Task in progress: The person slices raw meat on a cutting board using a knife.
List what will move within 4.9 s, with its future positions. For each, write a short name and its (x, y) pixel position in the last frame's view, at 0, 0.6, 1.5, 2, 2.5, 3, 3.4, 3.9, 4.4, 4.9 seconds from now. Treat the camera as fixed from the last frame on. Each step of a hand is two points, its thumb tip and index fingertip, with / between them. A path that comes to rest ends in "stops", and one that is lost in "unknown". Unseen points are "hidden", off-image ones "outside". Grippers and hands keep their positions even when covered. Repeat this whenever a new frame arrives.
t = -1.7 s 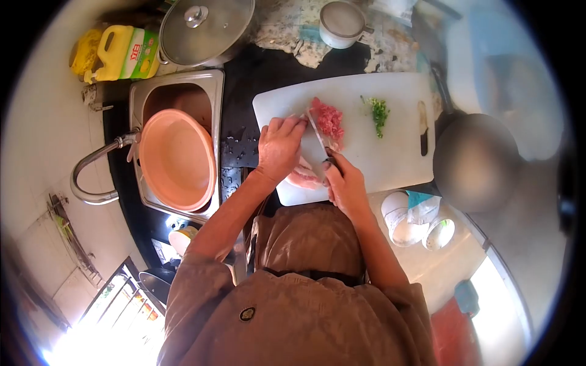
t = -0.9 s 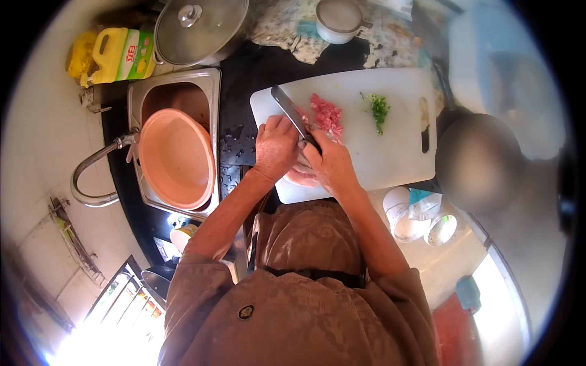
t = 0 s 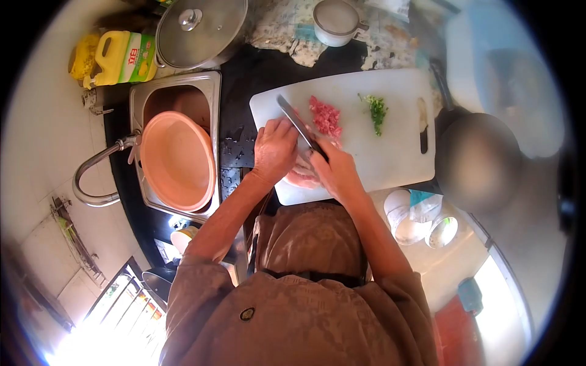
kitchen knife with black handle: (300, 126) (305, 142) (301, 135) (306, 141) (304, 147) (302, 145) (302, 146) (286, 127) (283, 125) (294, 140)
left hand: (292, 143)/(300, 125) (292, 148)/(297, 130) (292, 146)/(296, 128) (290, 146)/(296, 129) (290, 148)/(297, 129) (290, 148)/(294, 132) (289, 149)/(294, 131) (288, 152)/(294, 135) stops
right hand: (314, 153)/(313, 139) (317, 169)/(319, 154) (314, 166)/(316, 148) (318, 163)/(318, 147) (315, 174)/(318, 158) (313, 170)/(317, 151) (315, 175)/(315, 158) (300, 153)/(301, 138) (300, 157)/(301, 140) (312, 161)/(312, 151)

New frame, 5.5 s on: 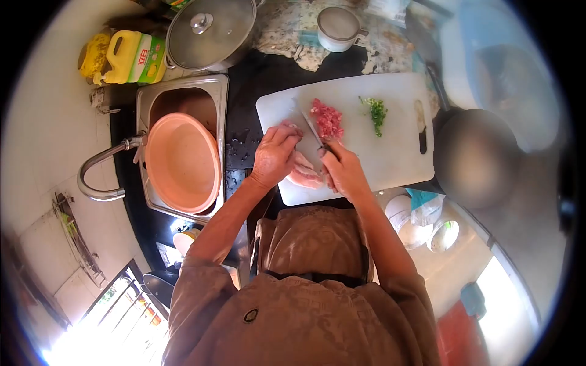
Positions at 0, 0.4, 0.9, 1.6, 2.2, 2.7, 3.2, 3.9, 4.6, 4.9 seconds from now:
kitchen knife with black handle: (313, 131) (325, 139) (330, 136) (305, 134) (297, 123) (308, 143) (305, 139) (310, 146) (302, 138) (288, 120)
left hand: (292, 146)/(299, 136) (285, 136)/(281, 120) (296, 141)/(286, 131) (294, 142)/(302, 129) (295, 143)/(299, 131) (294, 139)/(300, 126) (294, 143)/(298, 131) stops
right hand: (321, 152)/(319, 154) (335, 159)/(326, 157) (339, 157)/(331, 150) (316, 166)/(322, 147) (312, 157)/(317, 139) (321, 167)/(322, 149) (318, 164)/(321, 147) (325, 173)/(326, 162) (320, 163)/(318, 151) (306, 150)/(307, 138)

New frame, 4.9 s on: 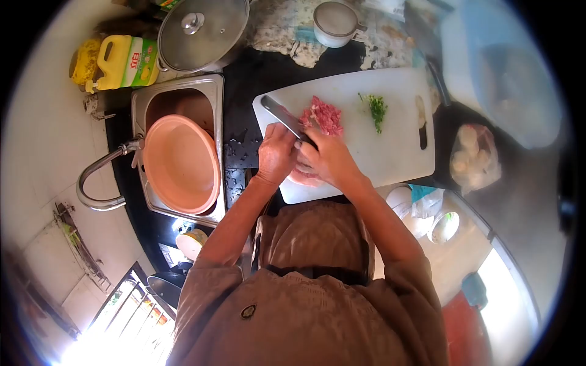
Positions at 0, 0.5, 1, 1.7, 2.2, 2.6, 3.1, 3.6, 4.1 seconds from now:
kitchen knife with black handle: (287, 120) (306, 145) (307, 144) (324, 125) (322, 127) (316, 148) (313, 141) (315, 147) (297, 127)
left hand: (295, 145)/(299, 133) (293, 142)/(297, 127) (293, 142)/(296, 129) (291, 136)/(292, 125) (291, 132)/(292, 121) (298, 142)/(304, 129) stops
right hand: (305, 151)/(306, 137) (322, 166)/(319, 152) (321, 164)/(320, 152) (335, 146)/(334, 157) (331, 149)/(331, 156) (331, 176)/(333, 155) (327, 168)/(329, 150) (326, 169)/(329, 150) (316, 152)/(317, 136)

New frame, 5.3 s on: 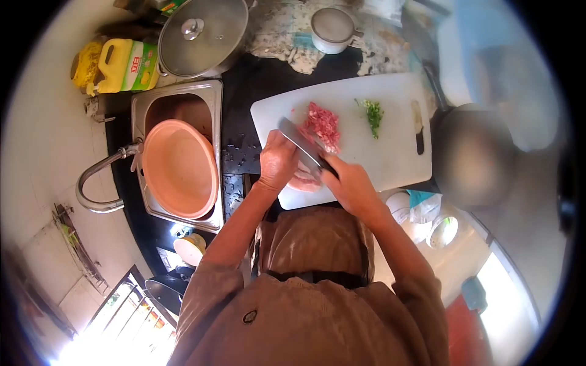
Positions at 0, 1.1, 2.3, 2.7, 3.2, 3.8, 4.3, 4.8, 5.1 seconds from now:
kitchen knife with black handle: (304, 147) (310, 152) (311, 139) (308, 154) (311, 158) (313, 161) (320, 137) (309, 150) (305, 150)
right hand: (321, 171)/(323, 157) (325, 171)/(322, 158) (326, 160)/(321, 150) (324, 179)/(324, 165) (327, 177)/(323, 167) (328, 177)/(321, 167) (332, 160)/(326, 164) (324, 176)/(324, 166) (322, 180)/(325, 161)

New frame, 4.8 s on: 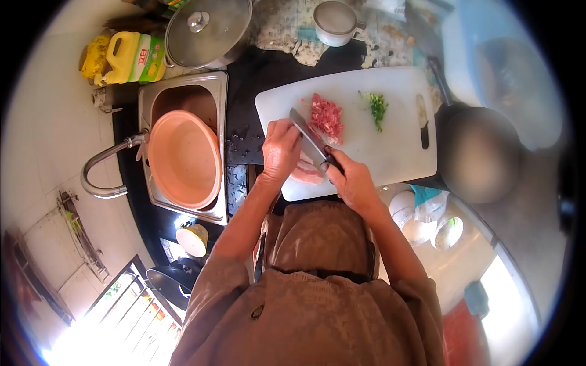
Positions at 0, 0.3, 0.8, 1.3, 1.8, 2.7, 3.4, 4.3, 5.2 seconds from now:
kitchen knife with black handle: (312, 140) (308, 140) (298, 129) (298, 130) (304, 138) (292, 125) (288, 122) (293, 131) (305, 145)
right hand: (326, 166)/(326, 157) (324, 171)/(327, 151) (313, 157)/(316, 139) (314, 159)/(316, 142) (319, 163)/(320, 149) (312, 150)/(312, 143) (305, 145)/(306, 139) (313, 161)/(315, 146) (318, 163)/(318, 152)

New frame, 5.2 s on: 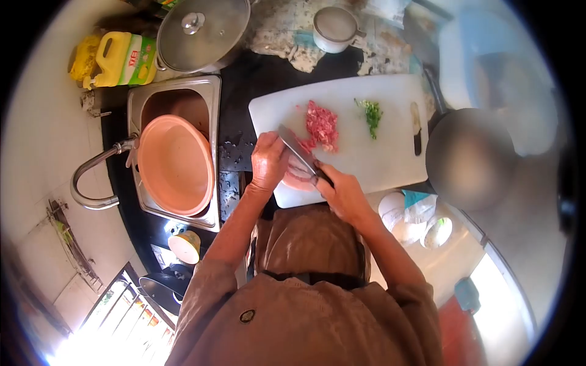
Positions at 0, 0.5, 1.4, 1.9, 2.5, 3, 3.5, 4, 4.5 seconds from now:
kitchen knife with black handle: (301, 154) (284, 136) (313, 139) (301, 158) (284, 136) (297, 153) (283, 138) (276, 133) (313, 136)
right hand: (315, 172)/(313, 161) (304, 160)/(303, 151) (325, 164)/(322, 169) (316, 185)/(319, 168) (302, 164)/(305, 152) (310, 171)/(312, 160) (302, 161)/(302, 148) (294, 159)/(295, 148) (326, 158)/(322, 166)

